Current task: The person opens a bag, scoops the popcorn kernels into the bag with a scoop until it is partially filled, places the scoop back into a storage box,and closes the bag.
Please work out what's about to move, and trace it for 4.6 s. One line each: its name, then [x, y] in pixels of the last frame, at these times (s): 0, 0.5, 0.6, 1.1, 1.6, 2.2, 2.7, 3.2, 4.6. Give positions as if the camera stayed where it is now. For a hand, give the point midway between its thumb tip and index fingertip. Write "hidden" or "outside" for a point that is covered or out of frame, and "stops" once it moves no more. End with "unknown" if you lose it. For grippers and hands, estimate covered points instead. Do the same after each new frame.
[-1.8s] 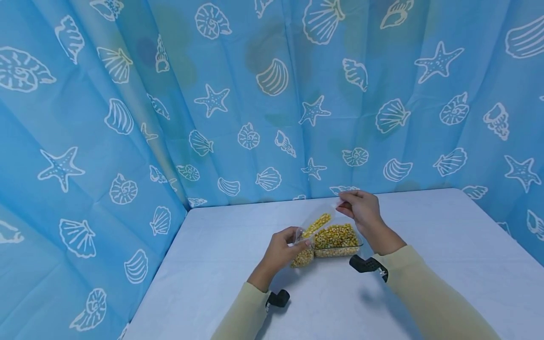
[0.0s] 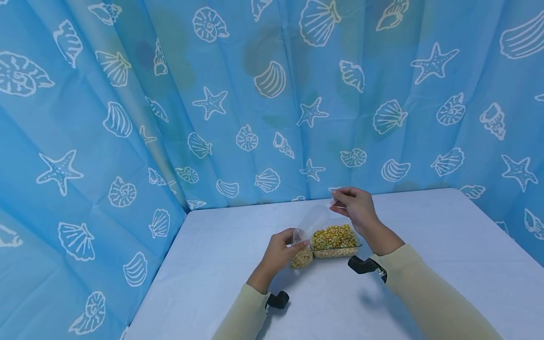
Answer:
translucent plastic scoop: [314, 219] [314, 217] [315, 216] [330, 208] [345, 214] [349, 211] [348, 218] [342, 225] [333, 234]
right hand: [335, 190] [336, 187] [339, 186] [351, 183] [367, 188] [371, 185] [364, 192] [360, 198] [347, 212]

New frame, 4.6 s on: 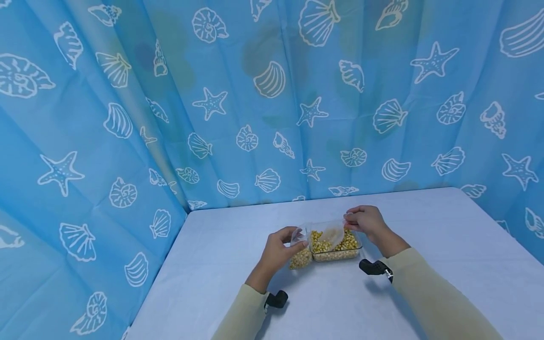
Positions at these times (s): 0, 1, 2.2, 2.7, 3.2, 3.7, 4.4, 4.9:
translucent plastic scoop: [333, 233] [336, 230] [331, 217] [324, 219] [322, 223] [319, 224] stops
right hand: [347, 212] [358, 211] [361, 201] [354, 202] [352, 203] [348, 203] stops

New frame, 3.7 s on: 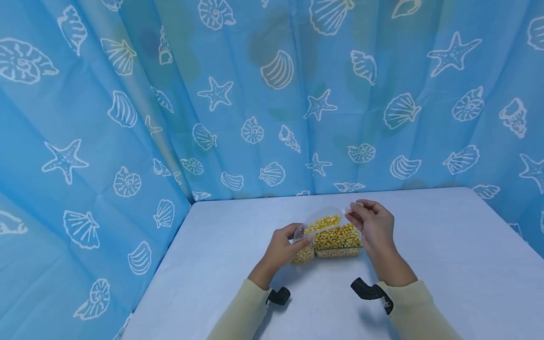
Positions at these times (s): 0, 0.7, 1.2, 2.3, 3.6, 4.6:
translucent plastic scoop: [324, 221] [323, 223] [322, 223] [330, 219] [348, 231] [344, 232]
right hand: [354, 200] [353, 201] [352, 201] [361, 196] [370, 210] [369, 219]

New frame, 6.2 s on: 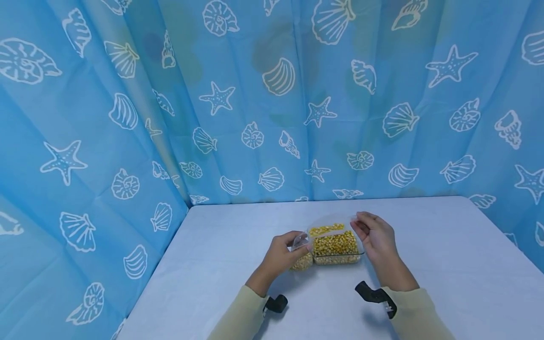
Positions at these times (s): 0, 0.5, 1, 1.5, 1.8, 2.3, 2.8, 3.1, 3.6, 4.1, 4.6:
small clear zip bag of popcorn kernels: [302, 257] [301, 257] [301, 257] [301, 257] [302, 257] [301, 258] [301, 258] [302, 257] [300, 256] [294, 244] [295, 250]
translucent plastic scoop: [329, 226] [324, 229] [322, 230] [321, 230] [321, 230] [321, 229] [322, 229] [328, 224] [342, 220] [343, 221] [344, 235]
left hand: [314, 237] [314, 238] [314, 238] [314, 238] [314, 238] [314, 239] [314, 238] [313, 238] [307, 234] [299, 225] [298, 229]
right hand: [360, 210] [354, 210] [351, 209] [350, 208] [350, 208] [349, 207] [349, 208] [356, 205] [372, 203] [372, 204] [367, 214]

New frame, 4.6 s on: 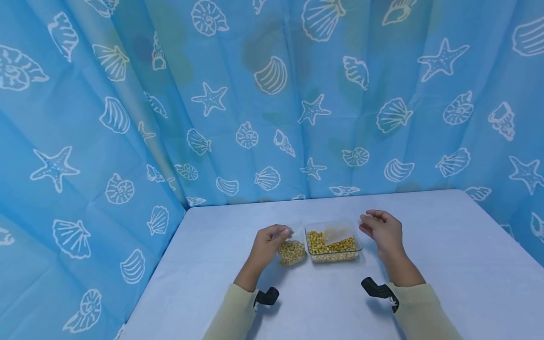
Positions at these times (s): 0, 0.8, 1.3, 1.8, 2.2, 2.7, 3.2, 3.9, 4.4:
small clear zip bag of popcorn kernels: [292, 248] [291, 249] [289, 248] [294, 267] [308, 274] [313, 288] stops
left hand: [294, 228] [285, 233] [278, 236] [283, 245] [294, 257] [297, 266] stops
right hand: [363, 211] [331, 213] [303, 226] [315, 242] [328, 256] [331, 266] [331, 268] [330, 268] [325, 271]

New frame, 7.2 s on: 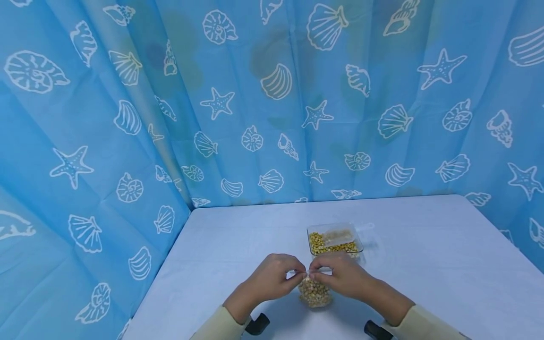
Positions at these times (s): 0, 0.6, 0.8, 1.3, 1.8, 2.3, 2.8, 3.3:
left hand: [310, 270] [312, 270] [311, 269] [312, 270] [311, 269] [303, 271] [296, 273] [293, 268]
right hand: [311, 271] [311, 271] [313, 270] [314, 270] [316, 271] [326, 270] [332, 271] [326, 267]

